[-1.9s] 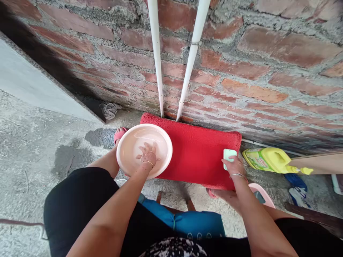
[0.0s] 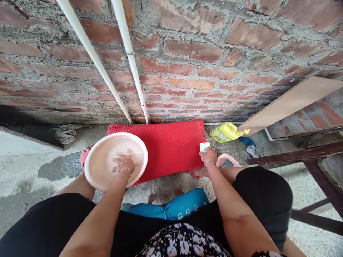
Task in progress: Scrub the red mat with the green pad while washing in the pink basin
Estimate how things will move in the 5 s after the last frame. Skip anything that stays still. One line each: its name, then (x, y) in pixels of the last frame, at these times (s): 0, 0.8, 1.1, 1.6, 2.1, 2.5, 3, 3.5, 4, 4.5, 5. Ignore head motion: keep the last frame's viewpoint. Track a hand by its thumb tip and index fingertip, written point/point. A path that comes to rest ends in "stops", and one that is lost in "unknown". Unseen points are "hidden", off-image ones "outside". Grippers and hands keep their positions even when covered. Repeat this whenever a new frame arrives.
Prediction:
pale green scrub pad: (205, 150) (207, 156) (156, 165) (202, 158) (151, 151) (199, 147) (148, 142) (201, 140) (149, 136) (191, 132) (156, 129)
right hand: (200, 152)/(203, 150) (202, 158)/(205, 156) (156, 173)/(157, 167) (200, 163)/(202, 160) (150, 158)/(151, 153) (196, 150)/(199, 147) (146, 148)/(148, 145) (195, 143)/(199, 141) (148, 143)/(149, 138) (186, 136)/(190, 134) (155, 136)/(156, 131)

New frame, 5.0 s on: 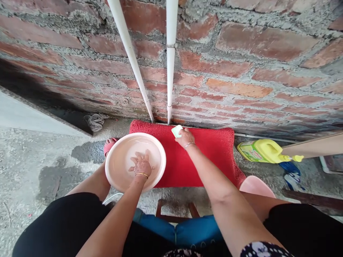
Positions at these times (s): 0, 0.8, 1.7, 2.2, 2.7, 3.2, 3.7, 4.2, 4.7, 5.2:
pale green scrub pad: (178, 133) (170, 141) (175, 151) (210, 154) (198, 157) (183, 167) (227, 169) (177, 177) (228, 173) (181, 155)
right hand: (176, 140)/(178, 135) (168, 149)/(170, 144) (173, 159)/(175, 154) (204, 160)/(209, 157) (195, 164)/(198, 160) (180, 175)/(183, 169) (223, 174)/(227, 171) (177, 187)/(178, 181) (224, 177)/(227, 174) (179, 164)/(181, 158)

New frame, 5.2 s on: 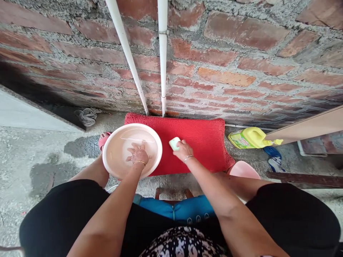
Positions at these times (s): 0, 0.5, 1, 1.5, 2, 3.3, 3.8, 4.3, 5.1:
pale green scrub pad: (176, 145) (197, 147) (222, 155) (165, 136) (222, 143) (172, 133) (209, 135) (166, 140) (181, 144)
right hand: (174, 152)/(176, 147) (192, 153)/(196, 150) (218, 159)/(222, 158) (162, 143)/(164, 140) (215, 144)/(220, 143) (169, 138)/(172, 134) (205, 139)/(209, 137) (162, 146)/(165, 143) (177, 148)/(180, 145)

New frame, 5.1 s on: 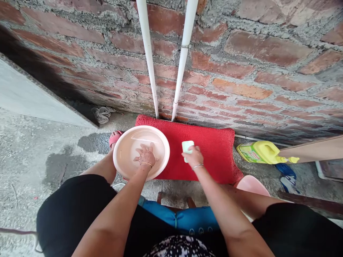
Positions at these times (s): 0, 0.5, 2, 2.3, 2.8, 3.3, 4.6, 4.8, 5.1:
pale green scrub pad: (188, 150) (213, 155) (177, 168) (216, 171) (180, 152) (229, 161) (176, 135) (201, 136) (222, 140)
right hand: (183, 154)/(187, 151) (208, 159)/(212, 157) (175, 178)/(177, 172) (213, 177)/(216, 174) (177, 159)/(180, 155) (221, 161)/(226, 160) (176, 141)/(178, 137) (198, 142)/(201, 139) (214, 141)/(219, 140)

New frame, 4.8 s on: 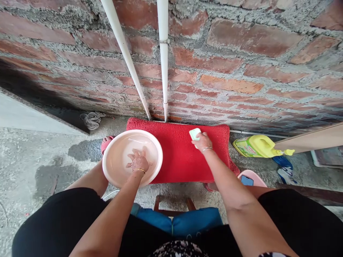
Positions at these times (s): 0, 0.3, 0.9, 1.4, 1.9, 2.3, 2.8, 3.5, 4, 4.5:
pale green scrub pad: (196, 136) (216, 138) (190, 128) (195, 138) (206, 148) (186, 163) (180, 147) (168, 144) (205, 147) (213, 155)
right hand: (193, 142)/(195, 139) (208, 140)/(213, 139) (187, 135)/(190, 131) (191, 144)/(195, 141) (201, 154)/(204, 151) (182, 172)/(185, 166) (178, 154)/(180, 148) (166, 151)/(168, 146) (199, 151)/(203, 149) (210, 160)/(213, 158)

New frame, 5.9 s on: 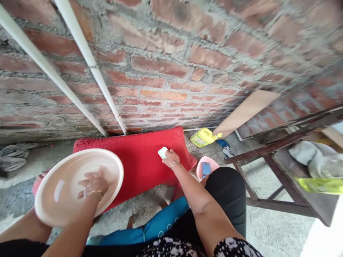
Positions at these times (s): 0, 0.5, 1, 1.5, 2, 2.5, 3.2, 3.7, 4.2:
pale green scrub pad: (163, 153) (143, 178) (152, 158) (160, 154) (132, 151) (174, 145) (129, 141) (129, 148) (129, 156)
right hand: (163, 161)/(165, 156) (145, 188)/(147, 179) (149, 167)/(152, 161) (157, 159)/(160, 155) (128, 157)/(131, 154) (168, 147)/(172, 146) (127, 148)/(130, 143) unknown

